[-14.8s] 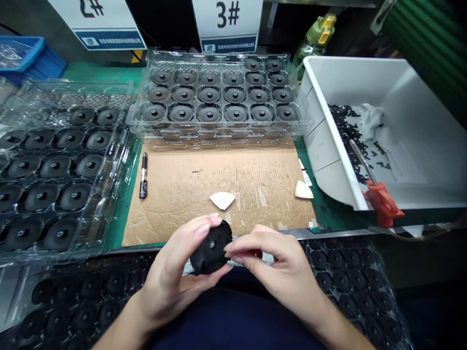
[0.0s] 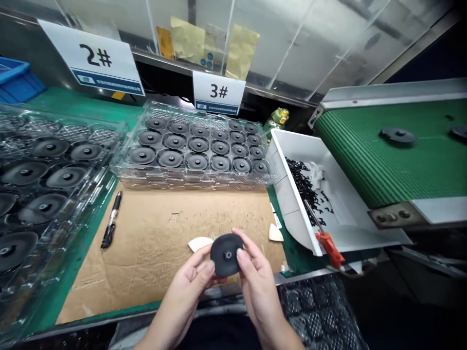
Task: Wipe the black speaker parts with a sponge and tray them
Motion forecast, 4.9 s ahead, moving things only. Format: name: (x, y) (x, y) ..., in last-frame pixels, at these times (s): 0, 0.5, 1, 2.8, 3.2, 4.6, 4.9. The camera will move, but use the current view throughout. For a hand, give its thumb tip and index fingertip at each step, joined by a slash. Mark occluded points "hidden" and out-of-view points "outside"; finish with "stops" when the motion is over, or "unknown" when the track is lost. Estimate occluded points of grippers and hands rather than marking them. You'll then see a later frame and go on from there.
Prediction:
black oval speaker part: (227, 255) (253, 267) (283, 271) hidden hidden hidden hidden
black oval speaker part: (398, 136) (398, 136) (398, 136) (398, 136) (389, 139) (214, 294) (174, 325)
left hand: (218, 258)/(220, 243) (243, 264)/(246, 257) (274, 258)/(272, 257) unknown
right hand: (239, 250)/(235, 232) (266, 261)/(258, 245) (295, 275)/(287, 253) (359, 236)/(352, 234) (378, 108)/(411, 96) (217, 337)/(221, 273) (201, 315)/(200, 259)

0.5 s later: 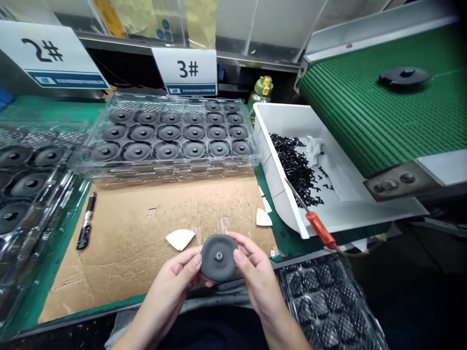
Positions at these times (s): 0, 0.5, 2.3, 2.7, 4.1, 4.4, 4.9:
black oval speaker part: (220, 258) (261, 258) hidden hidden hidden hidden hidden
black oval speaker part: (405, 76) (405, 76) (405, 76) (391, 84) (187, 288) (136, 323) (107, 286)
white wedge sponge: (180, 238) (180, 238) (180, 238) (180, 238) (180, 238) (180, 238) (169, 247)
left hand: (206, 256)/(216, 247) (250, 246)/(252, 244) unknown
right hand: (233, 251)/(227, 234) (273, 262)/(267, 239) (332, 213)/(322, 211) (365, 34)/(417, 4) (171, 336)/(180, 268) (153, 315)/(157, 255) (166, 250)/(163, 243)

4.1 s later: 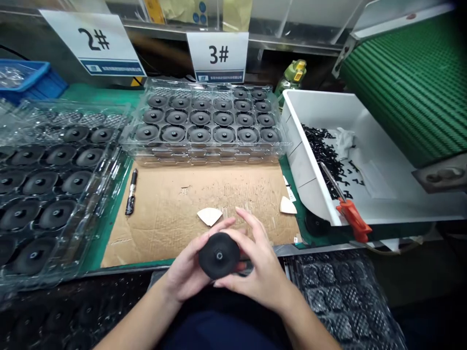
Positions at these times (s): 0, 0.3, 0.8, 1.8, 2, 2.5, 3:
black oval speaker part: (219, 256) (181, 275) (153, 245) (175, 243) (180, 242) (181, 252) (182, 263)
white wedge sponge: (209, 216) (209, 216) (198, 222) (148, 219) (175, 252) (182, 259) (208, 202)
left hand: (210, 233)/(232, 224) (154, 271)/(186, 246) (119, 252)/(142, 228) (175, 254)/(181, 224) (179, 250)/(177, 217) unknown
right hand: (215, 286)/(220, 234) (200, 267)/(199, 221) (198, 223)/(195, 217) (165, 251)/(152, 226) (176, 257)/(161, 243) (205, 280)/(185, 273) (212, 212)/(198, 201)

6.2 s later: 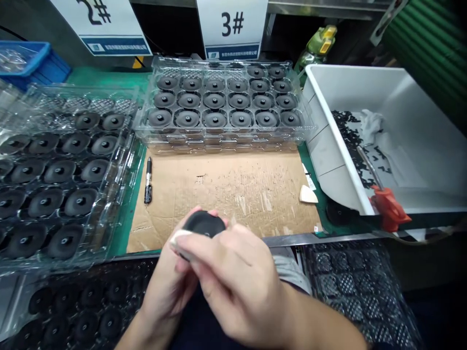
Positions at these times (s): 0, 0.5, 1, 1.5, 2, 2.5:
black oval speaker part: (202, 231) (191, 251) (198, 245) (203, 245) (208, 246) (215, 247)
white wedge sponge: (180, 240) (218, 250) (166, 281) (235, 211) (183, 215) (220, 207)
left hand: (191, 248)/(194, 212) (175, 259)/(192, 223) (191, 247)/(204, 229) (180, 258)/(207, 219) unknown
right hand: (216, 267)/(192, 244) (228, 259)/(205, 242) (198, 269)/(167, 268) (241, 219)/(231, 207) (217, 252)/(195, 216) (243, 212)/(217, 204)

